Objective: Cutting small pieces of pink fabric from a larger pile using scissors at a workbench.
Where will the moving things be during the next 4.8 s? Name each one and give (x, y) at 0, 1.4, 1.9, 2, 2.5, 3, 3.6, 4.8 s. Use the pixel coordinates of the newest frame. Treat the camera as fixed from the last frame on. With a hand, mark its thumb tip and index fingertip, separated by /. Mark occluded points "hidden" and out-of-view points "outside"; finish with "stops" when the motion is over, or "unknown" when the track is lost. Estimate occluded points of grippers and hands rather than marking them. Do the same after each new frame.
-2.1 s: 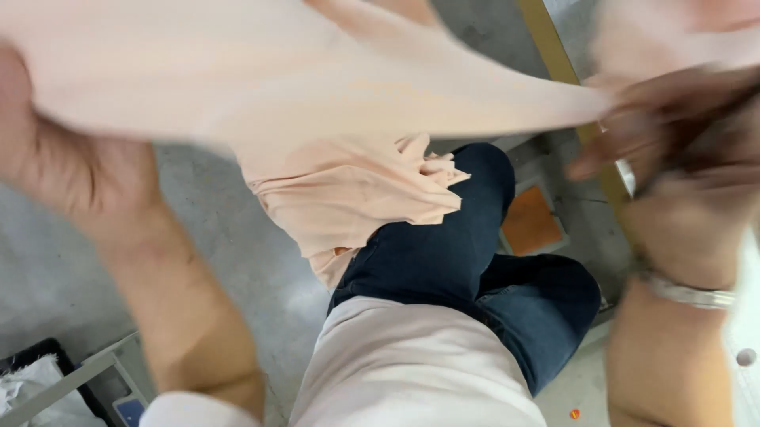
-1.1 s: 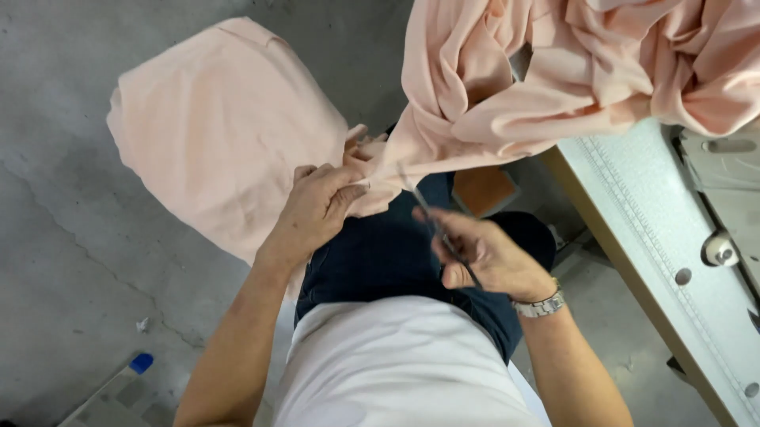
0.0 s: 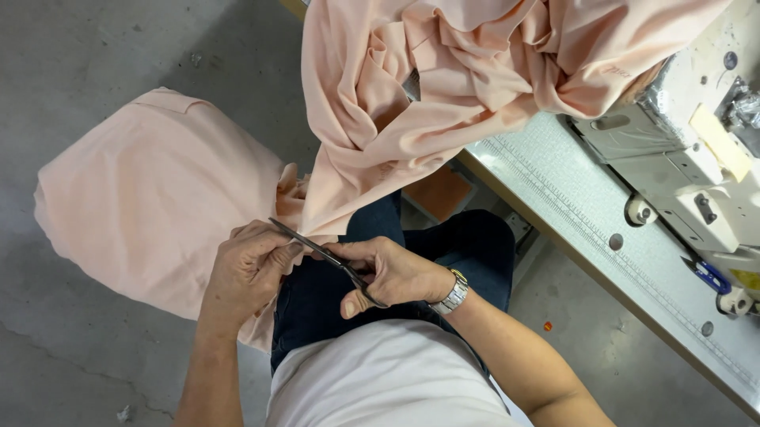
large metal scissors: (332, 260) outside (428, 141) (458, 70) (479, 52) (315, 180) (384, 246) (586, 112)
pink fabric piece: (160, 208) (111, 233) (111, 233) (111, 233) (111, 233) hidden hidden hidden
pink fabric piece: (362, 136) (252, 148) (268, 189) (285, 169) outside (147, 214) (143, 200) (180, 323)
pink fabric piece: hidden hidden hidden hidden hidden (418, 75) (424, 97) (375, 116)
left hand: (301, 242)/(301, 254) (192, 168)/(176, 119) (129, 169)/(104, 158) (158, 171)/(130, 156) outside (160, 302)/(89, 310) (314, 215)/(312, 215) (294, 137)/(288, 154)
right hand: (345, 303)/(320, 234) outside (398, 172)/(396, 159) (418, 122)/(418, 111) (376, 7)/(404, 9) (336, 204)/(322, 189) (386, 289)/(362, 236) (520, 172)/(552, 94)

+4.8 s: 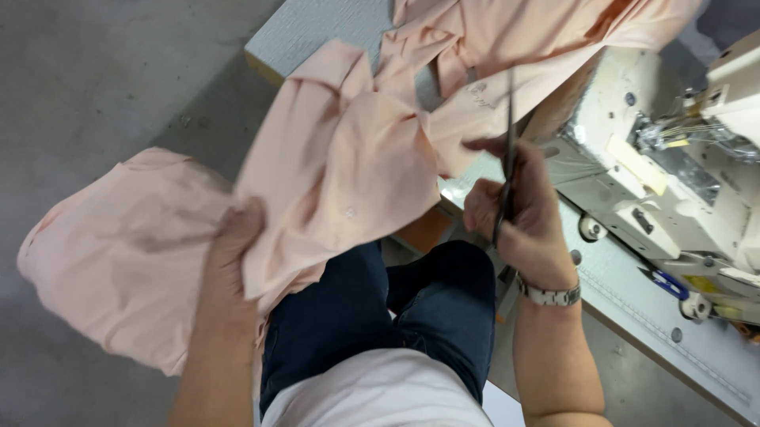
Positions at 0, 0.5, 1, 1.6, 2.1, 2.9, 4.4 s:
large metal scissors: (508, 160) (394, 164) (388, 157) (310, 235) (334, 296) (431, 130) (560, 54)
pink fabric piece: (338, 172) (124, 280) outside (115, 278) (118, 266) (422, 254) (422, 254)
pink fabric piece: (522, 71) (498, 113) (457, 116) (374, 186) (363, 192) (381, 186) (313, 112)
left hand: (272, 192)/(268, 207) outside unknown
right hand: (465, 210)/(482, 147) (409, 213)/(379, 178) (342, 201)/(345, 186) (321, 257)/(320, 243) (334, 338)/(316, 288) (428, 170)/(432, 122) (520, 116)/(515, 82)

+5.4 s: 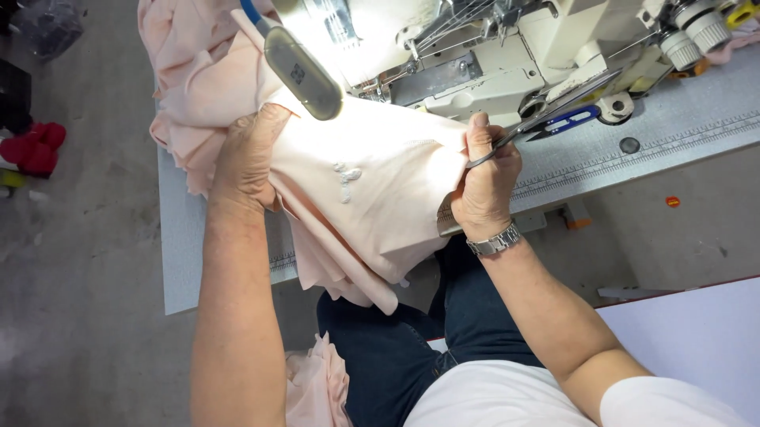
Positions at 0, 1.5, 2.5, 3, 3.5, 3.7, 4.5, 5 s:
large metal scissors: (540, 116) (404, 301) (418, 282) (412, 277) (220, 361) (286, 392) (338, 393) (317, 407)
pink fabric piece: (362, 190) (336, 198) (339, 206) (240, 259) outside outside outside outside
left hand: (291, 133)/(300, 133) (252, 148)/(264, 134) (209, 166)/(227, 164) (146, 267)/(156, 275) outside outside (307, 401)/(312, 399) (295, 413)/(301, 414)
right hand: (483, 115)/(473, 140) (387, 261)/(387, 253) (401, 244)/(400, 242) (380, 267)/(375, 255) (206, 381)/(204, 378) (312, 372)/(294, 385) (349, 419)/(331, 389) outside/(308, 404)

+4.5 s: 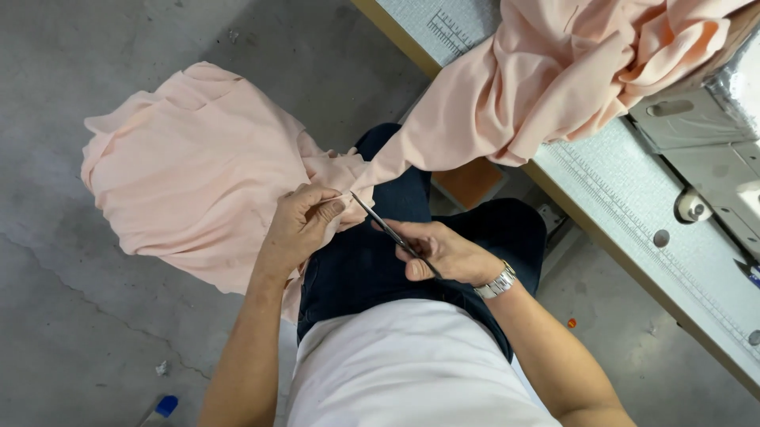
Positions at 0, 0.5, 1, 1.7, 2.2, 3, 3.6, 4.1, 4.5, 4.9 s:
large metal scissors: (395, 236) (363, 224) (403, 204) (593, 109) (404, 122) (389, 73) (350, 164) (414, 235) (364, 215) (365, 217)
pink fabric piece: (196, 172) (205, 173) (249, 253) (249, 253) (249, 253) (249, 253) hidden hidden hidden hidden
pink fabric piece: (493, 101) (493, 101) (493, 101) (319, 116) (252, 166) (62, 201) (184, 183) (187, 183) (182, 185) (190, 191)
pink fabric piece: hidden hidden hidden hidden hidden hidden (455, 97) (438, 108) stops
left hand: (345, 203)/(346, 205) (344, 207)/(344, 212) (376, 186)/(348, 140) (194, 142)/(222, 141) (119, 164)/(147, 154) unknown
right hand: (399, 272)/(377, 220) (366, 266)/(347, 208) (399, 257)/(398, 193) (538, 148)/(574, 102) (434, 167)/(422, 136) (351, 121)/(350, 97) (361, 207)/(358, 163) (415, 271)/(400, 223) (359, 266)/(349, 199) (369, 259)/(356, 207)

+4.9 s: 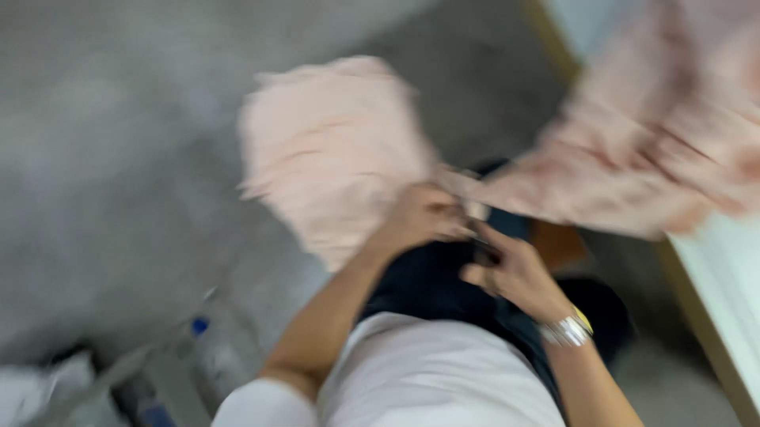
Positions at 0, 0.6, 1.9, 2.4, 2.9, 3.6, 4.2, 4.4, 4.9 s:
large metal scissors: (475, 237) (478, 233) outside (546, 187) (561, 267) (532, 246) outside outside (550, 188)
pink fabric piece: (332, 154) (345, 153) (413, 202) hidden hidden hidden hidden hidden hidden
pink fabric piece: (594, 166) (594, 166) (401, 69) (387, 160) (359, 154) (378, 151) (380, 158) (380, 158) hidden
pink fabric piece: hidden hidden (665, 82) (636, 130) (634, 130) (634, 130) (615, 141) (545, 101) (355, 140)
right hand: (463, 277)/(469, 225) (464, 272)/(477, 218) outside (563, 217)/(558, 210) (548, 304)/(539, 238) (525, 294)/(519, 223) (758, 208)/outside outside (538, 216)/(542, 209)

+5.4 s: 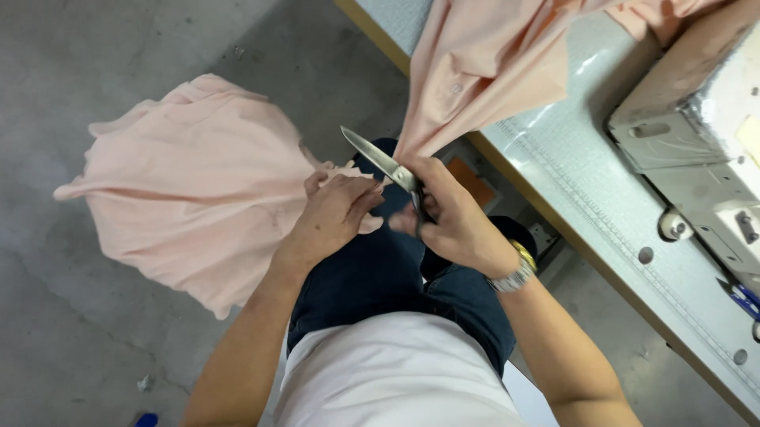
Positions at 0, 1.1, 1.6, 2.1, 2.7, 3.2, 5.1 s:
large metal scissors: (395, 173) (421, 197) (479, 46) (401, 89) (364, 171) (393, 217) (453, 52)
pink fabric piece: (196, 190) (217, 185) (217, 185) (217, 185) hidden hidden hidden
pink fabric piece: (481, 71) (492, 41) (382, 129) (130, 131) (187, 188) (194, 190) (212, 246)
pink fabric piece: hidden hidden hidden (491, 42) (468, 72) (469, 71) (91, 133)
left hand: (380, 196)/(381, 182) (430, 133)/(429, 157) (247, 123)/(289, 113) outside (381, 212)/(375, 180) (374, 199)/(368, 207) outside
right hand: (391, 220)/(394, 168) (427, 254)/(413, 180) (511, 92)/(487, 78) (383, 140)/(390, 132) (368, 205)/(365, 161) (402, 262)/(380, 208) (363, 51)/(389, 57)

